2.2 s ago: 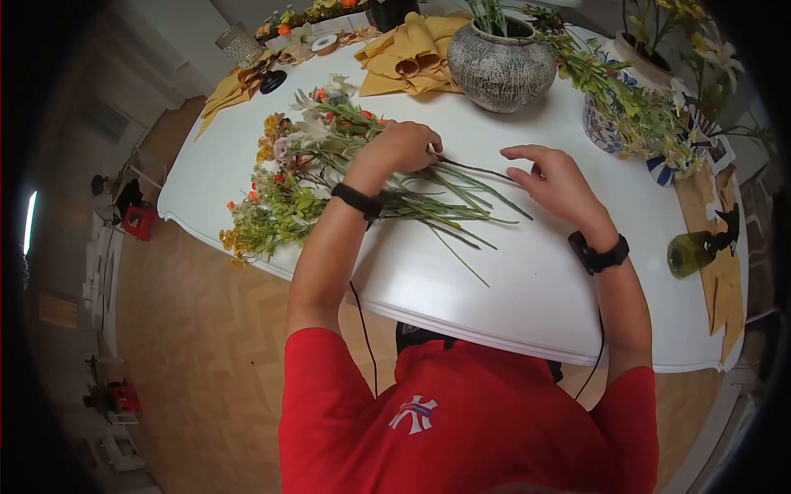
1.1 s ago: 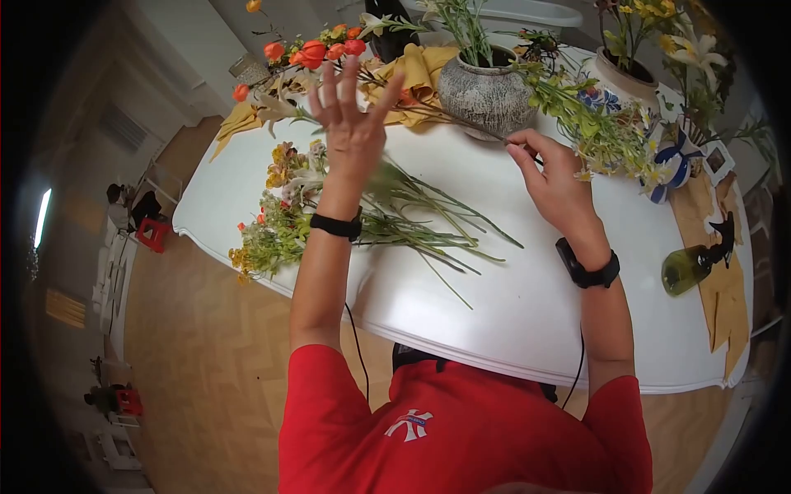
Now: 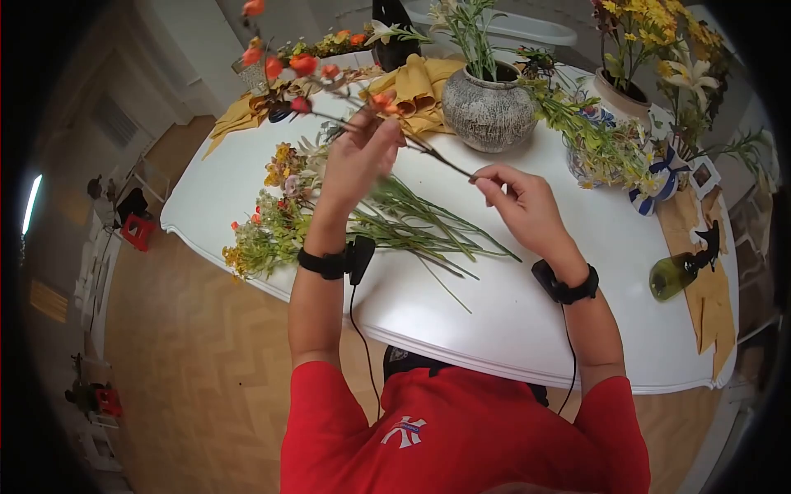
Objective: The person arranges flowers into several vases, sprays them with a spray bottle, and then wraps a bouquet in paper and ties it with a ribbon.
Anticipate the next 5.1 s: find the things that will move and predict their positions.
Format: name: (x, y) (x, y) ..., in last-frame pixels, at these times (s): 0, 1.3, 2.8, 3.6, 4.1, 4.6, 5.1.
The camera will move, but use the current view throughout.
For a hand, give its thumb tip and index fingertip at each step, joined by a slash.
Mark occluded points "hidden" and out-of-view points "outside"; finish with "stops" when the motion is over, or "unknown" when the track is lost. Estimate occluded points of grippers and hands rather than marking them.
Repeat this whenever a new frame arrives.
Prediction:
orange flower branch: (352, 101) outside (476, 11) (470, 14) (466, 9) (469, 20) (466, 20)
leafy daisy stem: (593, 133) (593, 133) (608, 144) (575, 3) outside (556, 19) (566, 33)
left hand: (387, 118)/(393, 98) (385, 83)/(380, 73) (490, 36)/(484, 29) (489, 32)/(477, 34) (482, 30)/(472, 27) (489, 49)/(479, 45) (490, 70)/(479, 59)
right hand: (481, 183)/(476, 182) outside/(477, 1) (535, 95)/(532, 97) (531, 18)/(530, 28) (528, 2)/(529, 12) (500, 54)/(506, 63) (498, 72)/(504, 74)

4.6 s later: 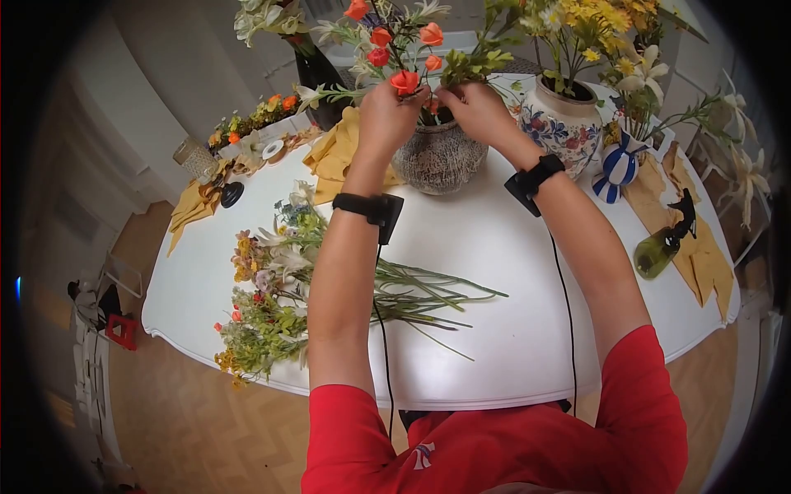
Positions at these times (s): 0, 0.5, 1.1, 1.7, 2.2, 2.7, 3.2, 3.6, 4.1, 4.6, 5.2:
leafy daisy stem: (488, 43) (500, 55) (492, 53) (483, 53) stops
white iris with long stem: hidden hidden hidden hidden hidden (348, 265) (353, 260) (372, 266) (417, 271) (412, 225) (392, 202)
bunch of white lilies: hidden hidden hidden (323, 246) (323, 246) (344, 255) (340, 233) (371, 237) (420, 262) stops
left hand: (424, 94)/(413, 91) (430, 115)/(416, 105) (412, 146)/(396, 119) (363, 269)/(373, 246) (357, 283)/(358, 276) (337, 268)/(345, 243) (336, 232)/(335, 214) (336, 229)/(337, 210) (381, 282)/(383, 264) (409, 235)/(432, 215) (417, 228)/(476, 204)
right hand: (437, 95)/(445, 101) (438, 115)/(444, 113) (444, 129)/(446, 114) (437, 278)/(432, 270) (426, 299)/(433, 292) (424, 285)/(423, 280) (415, 286)/(405, 278) (498, 297)/(477, 295) (569, 271)/(543, 271) (570, 295)/(551, 288) (545, 315)/(526, 296)

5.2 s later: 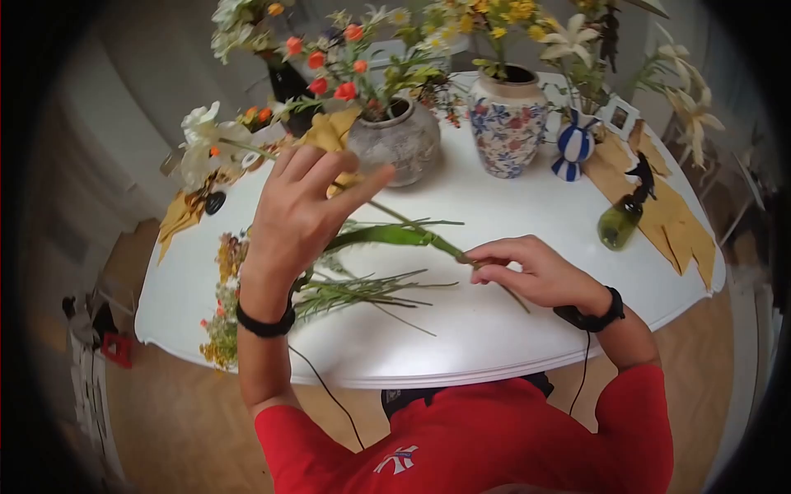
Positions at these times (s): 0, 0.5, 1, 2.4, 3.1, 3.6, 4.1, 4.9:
white iris with long stem: (340, 185) (402, 115) (595, 9) (561, 16) (541, 5) (510, 57) (511, 63) hidden
left hand: (347, 195)/(389, 168) (463, 188)/(512, 169) (331, 165)/(319, 157) (336, 163)/(331, 152) (348, 163)/(344, 153) (336, 163)/(330, 154) (336, 163)/(329, 153) (324, 202)/(319, 187)
right hand: (484, 274)/(465, 258) (489, 285)/(465, 268) (596, 32)/(581, 10) (509, 64)/(518, 68) (509, 71)/(517, 83) (512, 81)/(515, 81) (521, 76)/(526, 61) (394, 220)/(392, 217)

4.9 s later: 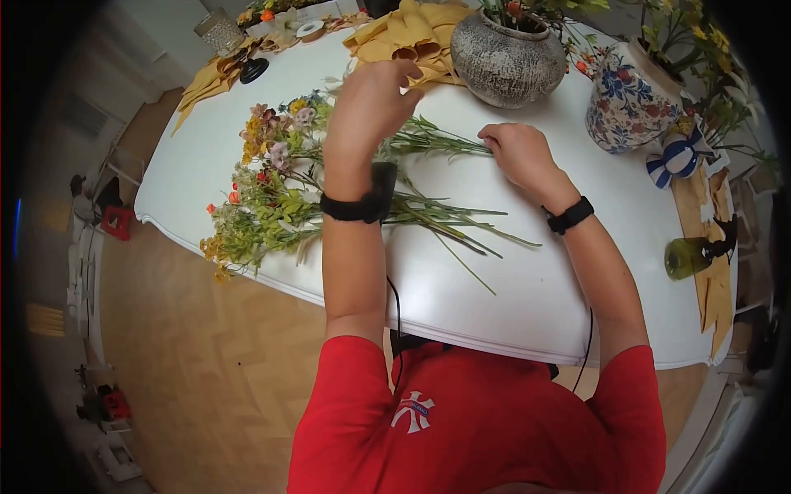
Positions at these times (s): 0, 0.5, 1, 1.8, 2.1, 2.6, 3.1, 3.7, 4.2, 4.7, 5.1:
bunch of white lilies: (408, 138) (398, 115) (401, 86) (407, 78) (426, 47) outside outside (727, 196) hidden hidden hidden
left hand: (417, 94)/(415, 73) (438, 149)/(444, 128) (452, 156)/(458, 143) (439, 149)/(431, 120) (399, 123)/(376, 122) (333, 133)/(324, 137) (462, 138)/(428, 59) (654, 152)/(635, 146) (749, 240)/(746, 211) (681, 201)/(684, 127) (581, 178)/(580, 131)
right hand: (487, 144)/(484, 139) (487, 154)/(485, 150) (494, 127)/(490, 122) (534, 111)/(528, 98) (564, 102)/(557, 88) (620, 94)/(613, 77) (594, 105)/(585, 78) (638, 201)/(651, 169) (716, 228)/(711, 204) unknown

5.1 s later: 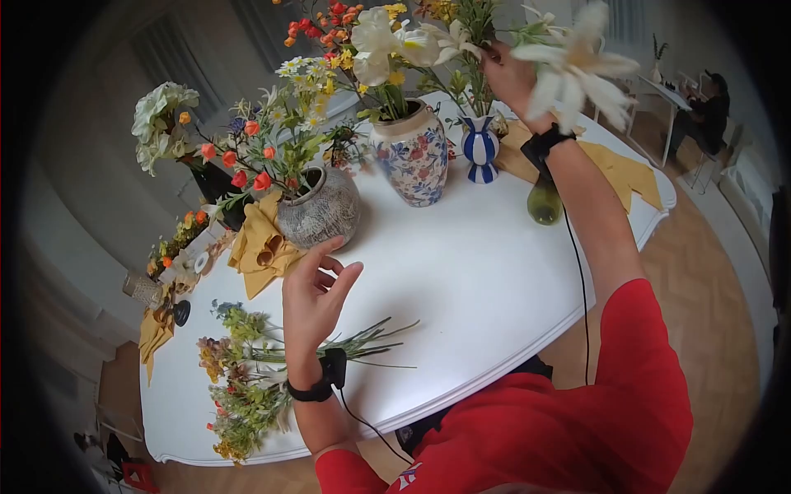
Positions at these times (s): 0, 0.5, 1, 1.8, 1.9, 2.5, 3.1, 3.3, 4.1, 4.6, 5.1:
bunch of white lilies: (513, 49) (508, 64) (485, 89) (484, 88) (482, 84) (472, 76) (441, 97) stops
green spray bottle: (544, 200) (544, 200) (544, 200) (544, 200) (544, 200) (544, 200) (544, 200) (544, 200) (551, 183) (502, 227) (378, 206)
left hand: (357, 270)/(341, 244) (371, 274)/(356, 251) (376, 278)/(362, 254) (379, 283)/(367, 255) (379, 284)/(366, 254) (379, 288)/(366, 255) (378, 291)/(365, 256) (374, 291)/(360, 256) (253, 266)/(249, 252) (259, 267)/(249, 253) (252, 272)/(243, 259)
right hand: (475, 53)/(480, 51) (474, 76)/(487, 67) (473, 98)/(480, 88) (473, 105)/(481, 96) (472, 98)/(479, 92) (462, 103)/(474, 99) (469, 128)/(483, 100) (485, 164)/(495, 135) (537, 160)/(536, 152) (480, 213)/(475, 192) (328, 187)/(322, 147)

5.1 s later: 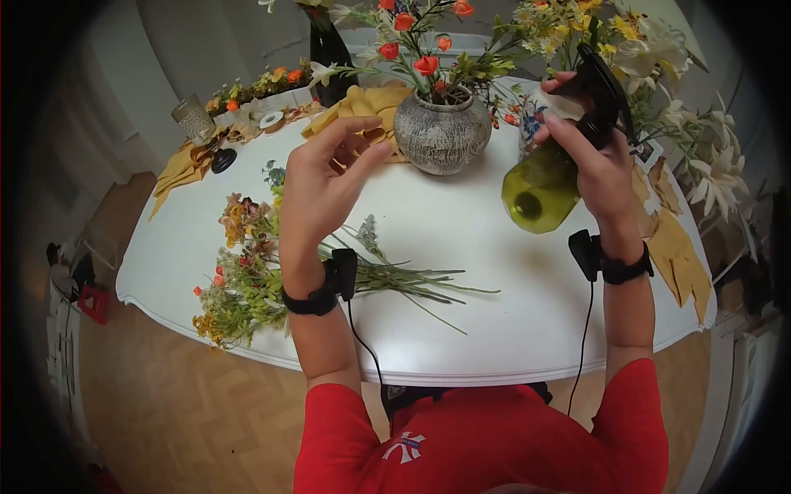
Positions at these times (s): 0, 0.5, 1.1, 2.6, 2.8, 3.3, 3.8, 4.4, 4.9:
green spray bottle: (559, 167) (498, 174) (537, 238) (598, 242) (623, 254) (665, 193) (648, 202) (645, 239) (661, 252)
left hand: (386, 148)/(377, 127) (379, 146)/(371, 124) (383, 147)/(375, 126) (398, 155)/(389, 130) (402, 156)/(394, 131) (401, 163)/(396, 134) (406, 165)/(401, 136) (410, 165)/(403, 136) (416, 170)/(409, 141)
right hand: (551, 120)/(556, 79) (465, 125)/(472, 106) (514, 201)/(519, 160) (593, 205)/(601, 180) (623, 223)/(640, 195) (678, 150)/(685, 134) (646, 158)/(659, 147) (646, 201)/(659, 192) (659, 212)/(671, 206)

